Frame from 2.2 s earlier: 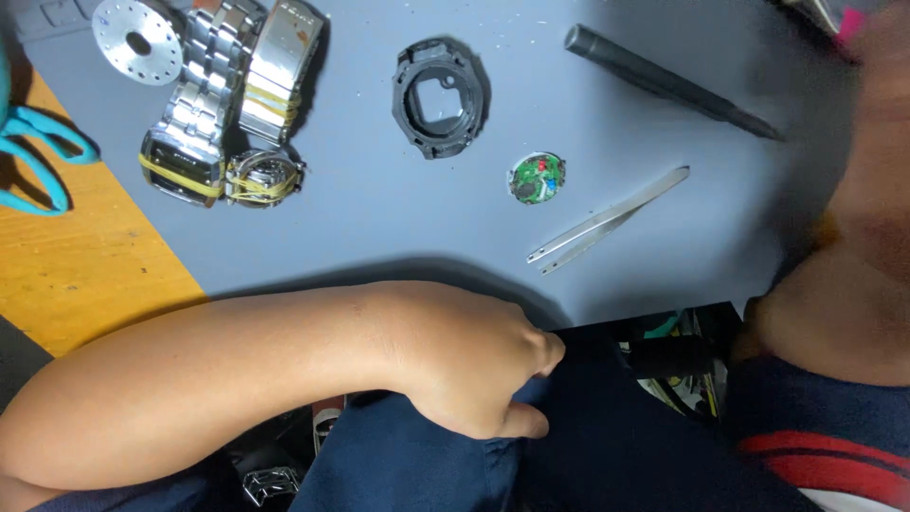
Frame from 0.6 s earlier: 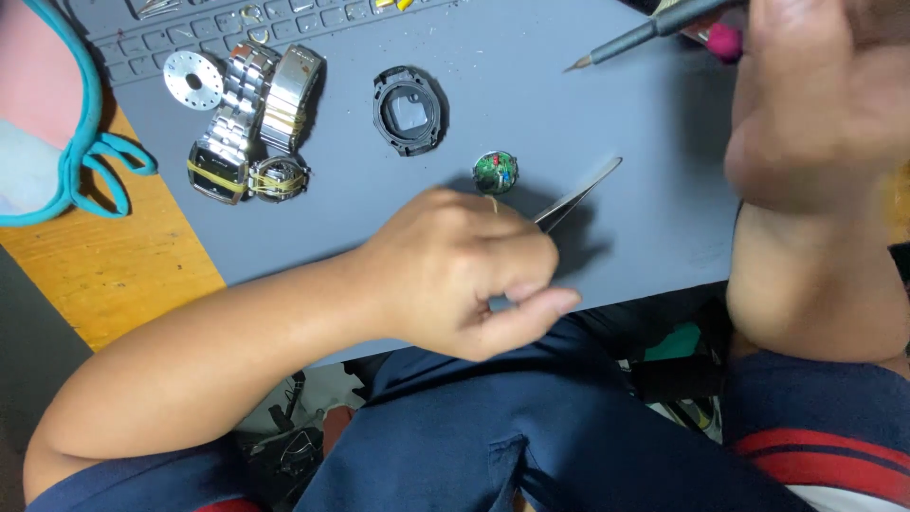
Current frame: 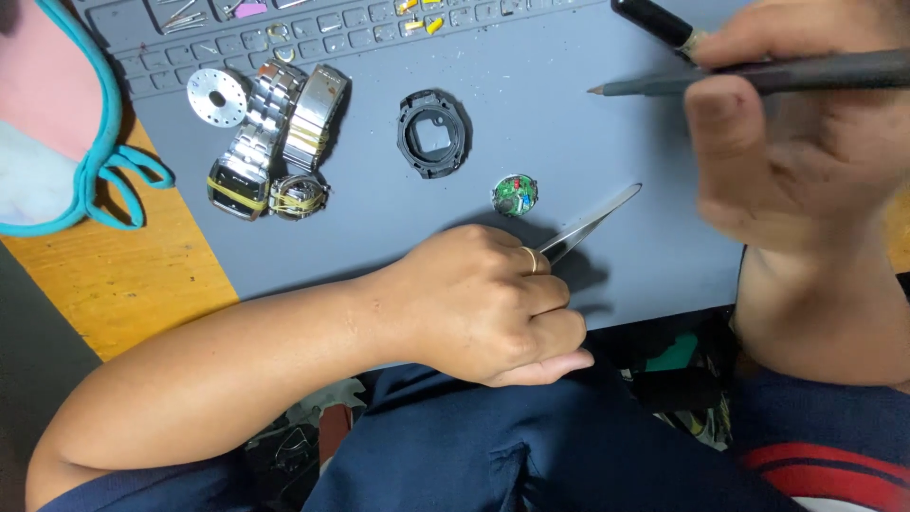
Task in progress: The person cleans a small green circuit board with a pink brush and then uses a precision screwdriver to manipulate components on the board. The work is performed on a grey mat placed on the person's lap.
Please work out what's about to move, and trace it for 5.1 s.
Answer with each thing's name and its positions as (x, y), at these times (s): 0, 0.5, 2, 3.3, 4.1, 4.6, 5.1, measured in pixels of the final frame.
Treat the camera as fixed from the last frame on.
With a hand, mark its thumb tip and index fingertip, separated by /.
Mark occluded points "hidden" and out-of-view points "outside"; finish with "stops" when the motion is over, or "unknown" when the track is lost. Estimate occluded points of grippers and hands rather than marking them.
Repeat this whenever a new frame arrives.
grey precision screwdriver: (789, 75) (786, 83) (760, 190) (732, 243) (733, 215) (731, 216) (744, 201)
left hand: (593, 356)/(528, 328) (592, 329)/(525, 312) (463, 122)/(515, 151) (498, 131)/(536, 139) (492, 126)/(520, 137) (501, 127)/(533, 130) (450, 94)/(504, 241)
right hand: (712, 88)/(712, 53) (719, 76)/(718, 43) (738, 195)/(717, 131) (695, 242)/(688, 194) (696, 241)/(702, 165) (702, 253)/(736, 235) (724, 250)/(723, 151)

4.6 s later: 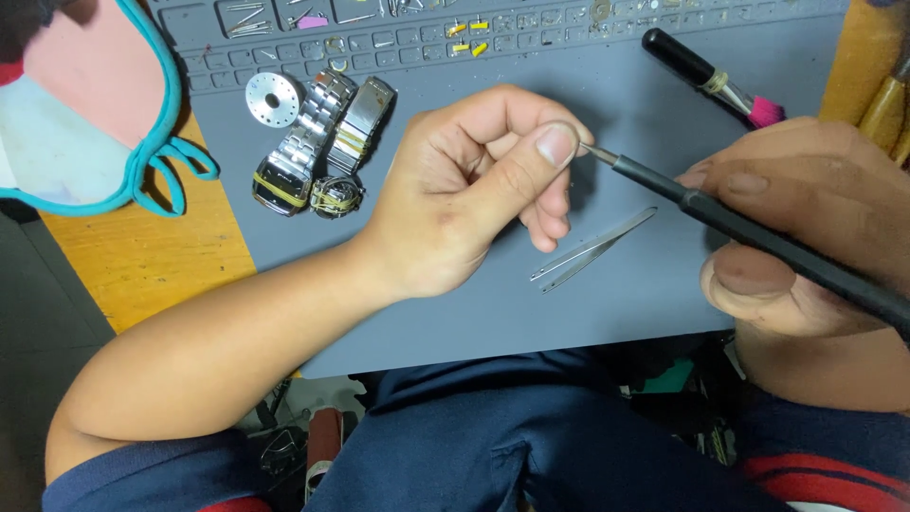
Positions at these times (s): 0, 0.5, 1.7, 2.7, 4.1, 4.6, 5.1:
grey precision screwdriver: (761, 239) (768, 228) (734, 208) (727, 200) (590, 177) stops
left hand: (563, 145)/(587, 150) (526, 114)/(555, 248) (556, 300)/(537, 218) (560, 290)/(539, 211) (557, 290)/(545, 217) stops
right hand: (733, 271)/(774, 254) (751, 270)/(753, 181) (748, 242)/(722, 168) (759, 230)/(717, 171) (552, 221)/(564, 217) (546, 219)/(560, 213) (549, 213)/(556, 210)

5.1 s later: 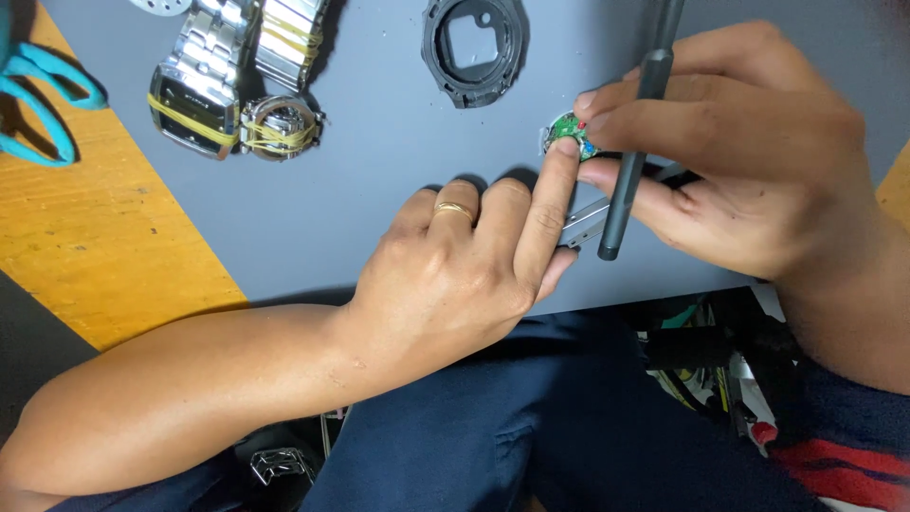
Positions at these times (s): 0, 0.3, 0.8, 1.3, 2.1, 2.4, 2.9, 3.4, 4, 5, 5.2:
grey precision screwdriver: (648, 91) (656, 91) (654, 89) (669, 91) (676, 82) (670, 85) (680, 85) (681, 92) (682, 90) (811, 189) (793, 204)
small round green circuit board: (569, 137) (570, 138) (569, 136) (584, 134) (595, 127) (593, 127) (594, 120) (592, 118) (590, 121) (594, 130) (595, 130)
left hand: (581, 246)/(570, 146) (579, 244)/(573, 150) (582, 246)/(574, 151) (593, 246)/(586, 146) (588, 152)/(575, 132) (606, 155)/(574, 140) (584, 145)/(596, 126) (583, 144)/(598, 128) (562, 145)/(595, 135) (594, 143)/(544, 179) (592, 147)/(543, 185)
right hand: (577, 146)/(587, 142) (578, 148)/(596, 143) (577, 150)/(599, 148) (595, 136)/(607, 133) (614, 130)/(623, 131) (623, 108)/(630, 131) (655, 91)/(624, 136) (677, 88)/(620, 140) (647, 97)/(616, 132) (776, 253)/(757, 158) (731, 241)/(711, 164)

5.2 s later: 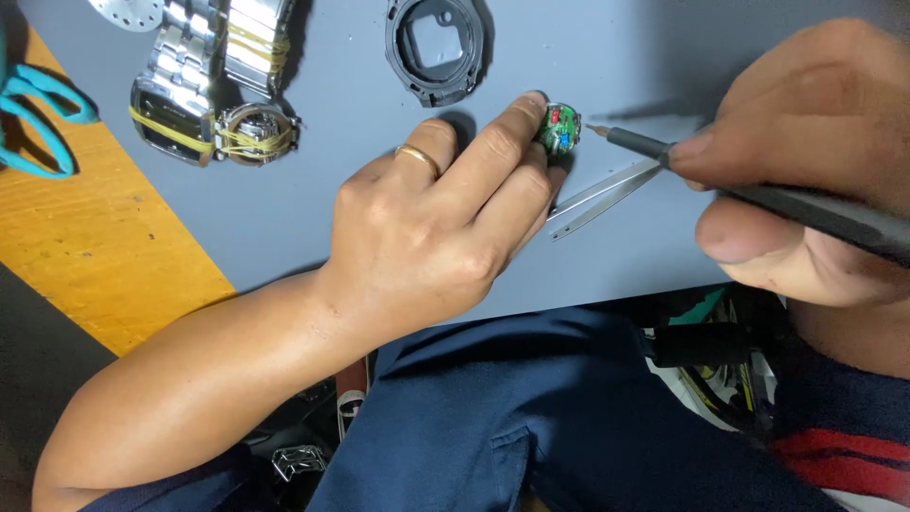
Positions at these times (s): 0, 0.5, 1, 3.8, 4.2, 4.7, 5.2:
grey precision screwdriver: (768, 196) (751, 212) (748, 217) (749, 182) (746, 196) (749, 194) (770, 205)
small round green circuit board: (559, 128) (559, 129) (558, 131) (538, 191) stops
left hand: (556, 145)/(511, 185) (534, 163)/(520, 175) (532, 165)/(518, 178) (485, 238)/(502, 213) (483, 240)/(501, 211) (485, 238)/(498, 211) (493, 237)/(507, 212)
right hand: (705, 236)/(686, 158) (673, 245)/(657, 159) (659, 245)/(646, 160) (693, 187)/(758, 198) (689, 194)/(766, 194) (700, 192)/(758, 190) (635, 251)/(730, 137)

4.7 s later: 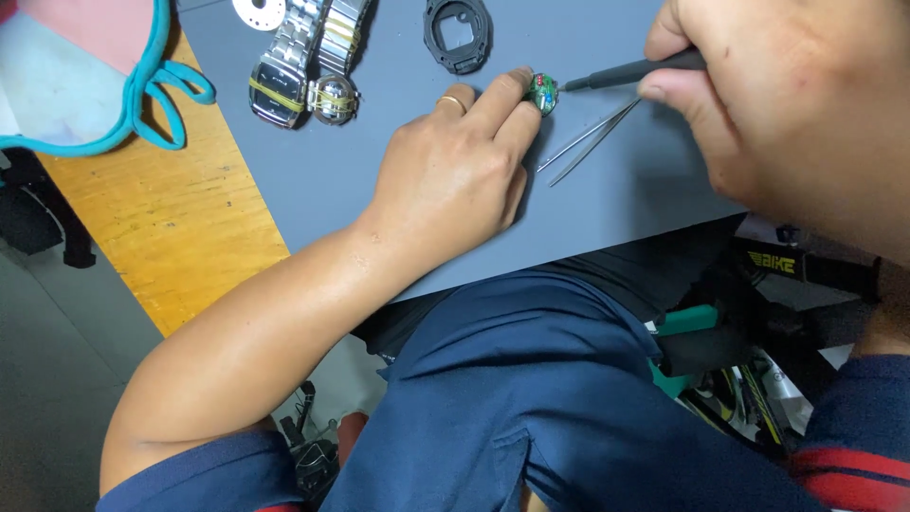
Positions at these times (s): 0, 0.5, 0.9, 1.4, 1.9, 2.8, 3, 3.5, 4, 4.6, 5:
grey precision screwdriver: (675, 63) (686, 54) outside outside outside outside outside (732, 2) (732, 10) (736, 9) outside
left hand: (508, 151)/(517, 121) (513, 147)/(523, 120) (514, 149)/(519, 122) (526, 145)/(513, 121) (543, 133)/(522, 118) (538, 107)/(536, 70) (473, 34)/outside (479, 35)/(492, 46) (473, 25)/(493, 49) (478, 45)/(498, 32) (481, 52)/(497, 39)
right hand: (647, 71)/(680, 59) (614, 113)/(653, 22) outside/(775, 27) unknown

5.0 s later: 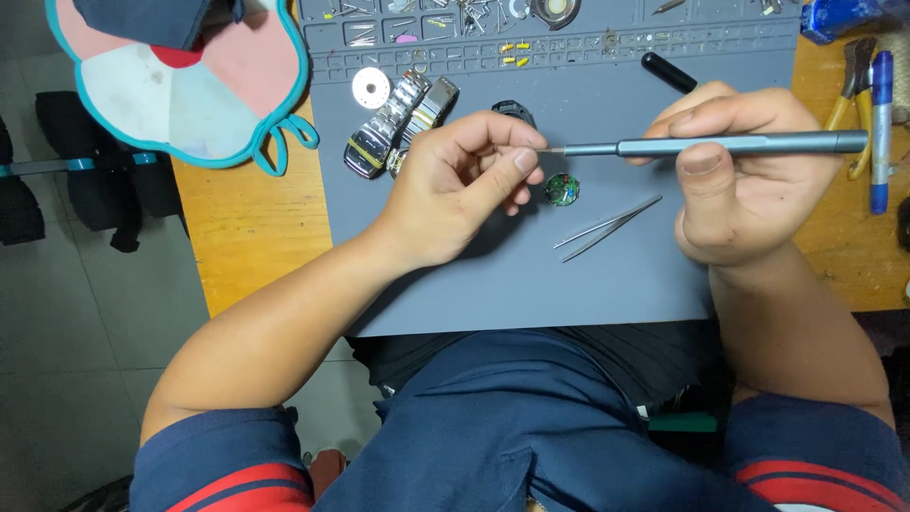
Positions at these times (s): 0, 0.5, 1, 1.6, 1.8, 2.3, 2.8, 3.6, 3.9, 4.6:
grey precision screwdriver: (707, 145) (701, 145) (765, 136) (691, 183) (676, 222) (655, 225) (655, 225) (623, 214) (633, 219) (621, 231)
left hand: (527, 159)/(539, 152) (527, 159)/(537, 140) (529, 180)/(521, 180) (552, 237)/(545, 204) (553, 236)/(558, 189) (547, 231)/(554, 187) (538, 227)/(553, 187) (539, 229)/(551, 181) (535, 233)/(553, 182) (527, 246)/(543, 199)
right hand: (686, 146)/(684, 121) (680, 150)/(676, 125) (744, 140)/(735, 104) (632, 189)/(643, 160) (629, 231)/(626, 200) (611, 231)/(608, 203) (605, 233)/(611, 201) (574, 216)/(589, 185) (575, 221)/(637, 212) (592, 249)/(646, 233)

